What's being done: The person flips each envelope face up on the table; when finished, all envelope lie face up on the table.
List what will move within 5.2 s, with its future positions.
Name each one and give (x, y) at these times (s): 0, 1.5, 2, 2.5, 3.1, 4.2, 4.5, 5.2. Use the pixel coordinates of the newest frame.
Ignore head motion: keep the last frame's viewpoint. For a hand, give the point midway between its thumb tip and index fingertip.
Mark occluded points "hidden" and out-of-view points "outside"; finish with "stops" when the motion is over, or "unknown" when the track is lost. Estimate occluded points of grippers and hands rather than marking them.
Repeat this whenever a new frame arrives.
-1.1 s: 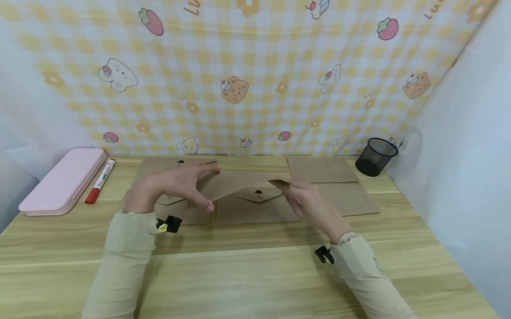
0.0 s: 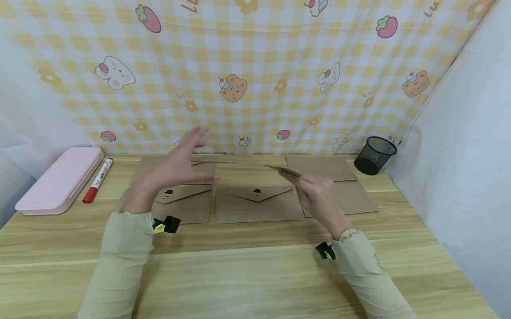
left hand: (211, 149) (217, 157) (219, 168) (218, 178) (220, 180) (276, 190) (312, 209) (320, 209)
right hand: (285, 177) (287, 163) (279, 169) (278, 172) (279, 180) (321, 186) (338, 208) (332, 204)

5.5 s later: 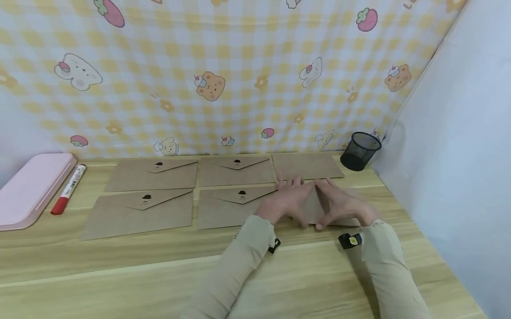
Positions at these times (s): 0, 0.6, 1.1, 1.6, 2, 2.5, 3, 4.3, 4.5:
brown paper envelope: (316, 205) (280, 207) (247, 179) (246, 185) (248, 189) (251, 189) (252, 189) (270, 167) (271, 170)
left hand: (310, 204) (272, 205) (215, 182) (210, 189) (213, 194) (215, 194) (217, 194) (218, 167) (224, 172)
right hand: (312, 204) (284, 206) (300, 203) (289, 206) (299, 194) (294, 193) (297, 187) (308, 173) (309, 174)

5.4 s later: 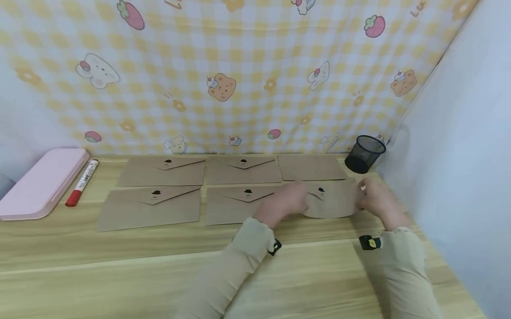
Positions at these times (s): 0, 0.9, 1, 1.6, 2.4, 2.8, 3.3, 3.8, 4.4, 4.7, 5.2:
brown paper envelope: (311, 167) (311, 167) (311, 167) (311, 167) (304, 159) (299, 154) (274, 163) (233, 184) (237, 199) stops
left hand: (298, 206) (303, 209) (300, 202) (289, 170) (292, 169) (288, 160) (266, 169) (200, 184) (190, 196) stops
right hand: (359, 195) (358, 202) (357, 199) (322, 167) (309, 167) (307, 160) (296, 173) (302, 211) (283, 209) (284, 199) (282, 195)

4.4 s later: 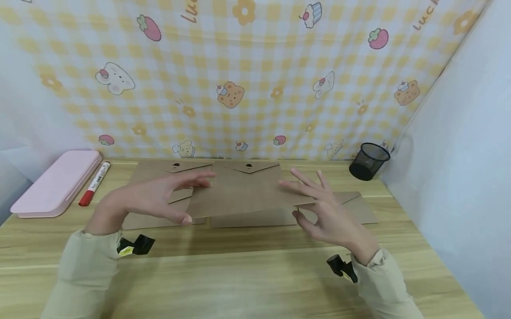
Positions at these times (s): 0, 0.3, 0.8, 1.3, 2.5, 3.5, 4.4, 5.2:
brown paper envelope: (249, 195) (249, 199) (249, 197) (258, 178) (277, 172) (320, 174) stops
left hand: (200, 196) (199, 201) (201, 198) (198, 176) (240, 180) (291, 184) (332, 226) (307, 229)
right hand: (288, 212) (290, 202) (288, 198) (293, 192) (313, 178) (350, 181) (346, 183) (344, 178)

